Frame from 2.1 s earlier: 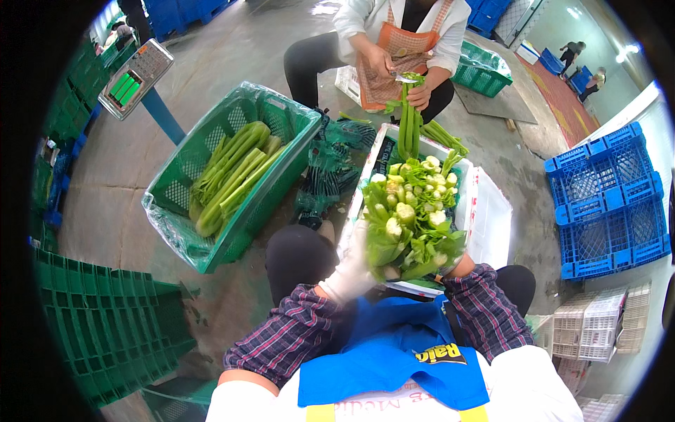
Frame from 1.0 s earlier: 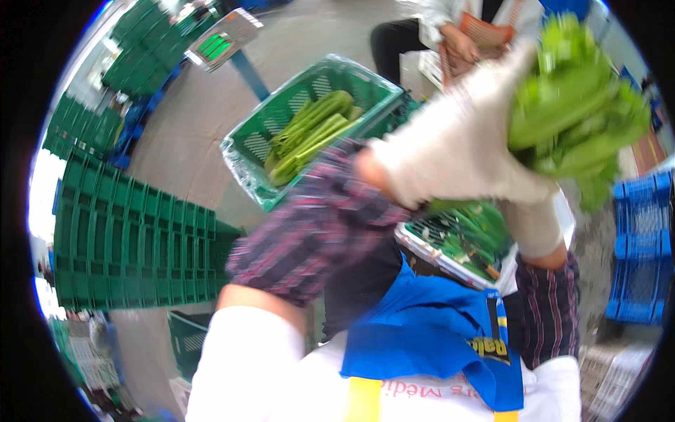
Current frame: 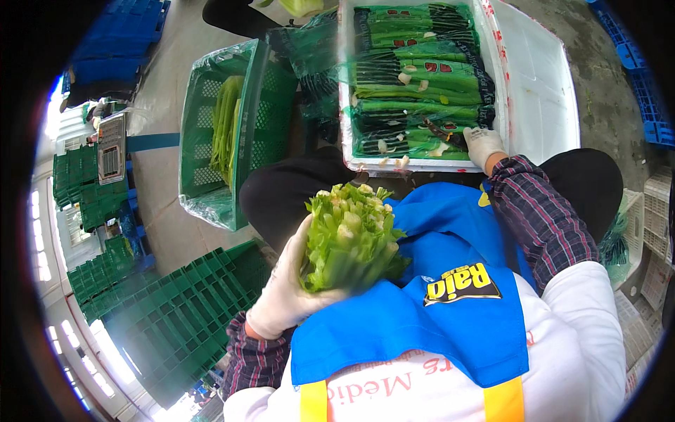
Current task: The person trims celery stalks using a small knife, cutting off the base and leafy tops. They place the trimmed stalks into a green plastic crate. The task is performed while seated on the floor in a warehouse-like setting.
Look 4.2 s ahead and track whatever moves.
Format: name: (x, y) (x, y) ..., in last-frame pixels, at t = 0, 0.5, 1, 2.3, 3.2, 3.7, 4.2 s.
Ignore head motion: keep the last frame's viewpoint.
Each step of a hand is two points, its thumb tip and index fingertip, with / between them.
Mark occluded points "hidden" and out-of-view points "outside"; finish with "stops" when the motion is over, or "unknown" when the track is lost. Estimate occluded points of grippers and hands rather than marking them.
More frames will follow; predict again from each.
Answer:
bunch of leafy celery: (350, 241) (370, 230) (365, 243) (357, 219) (361, 218) (363, 218) (366, 229)
small knife with black and orange handle: (445, 134) (434, 190) (389, 197) (399, 254) (394, 250) (392, 246) (389, 226)
left hand: (350, 297)/(312, 217) (352, 241)/(377, 186) (373, 316)/(364, 193) (377, 257)/(368, 194) (383, 255)/(379, 201) (370, 256)/(369, 195) (371, 262)/(369, 196)
right hand: (473, 144)/(471, 139) (429, 247)/(420, 215) (399, 257)/(388, 223) (433, 249)/(423, 231) (426, 240)/(418, 226) (422, 233)/(415, 222) (425, 222)/(418, 205)

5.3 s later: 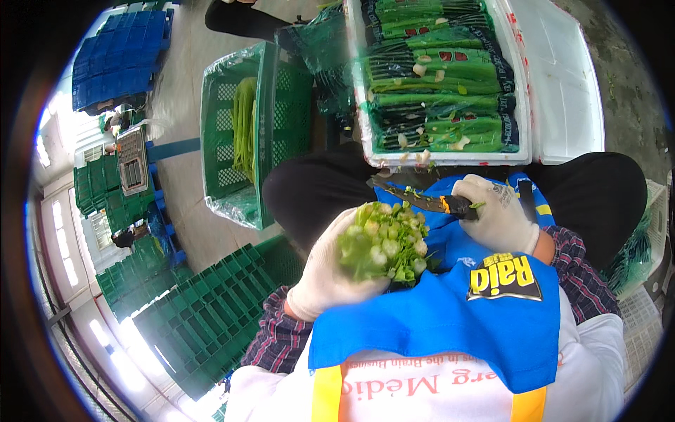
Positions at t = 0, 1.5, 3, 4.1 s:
bunch of leafy celery: (383, 244) (378, 243) (375, 241) (364, 244)
small knife with black and orange handle: (428, 202) (410, 230) (403, 237) (406, 214)
left hand: (385, 281)/(378, 208) (384, 278)/(372, 201) (381, 289)/(385, 201) (372, 292)/(362, 200)
right hand: (459, 214)/(457, 202) (452, 235)/(443, 218) (442, 232)/(437, 220) (439, 212)/(432, 199)

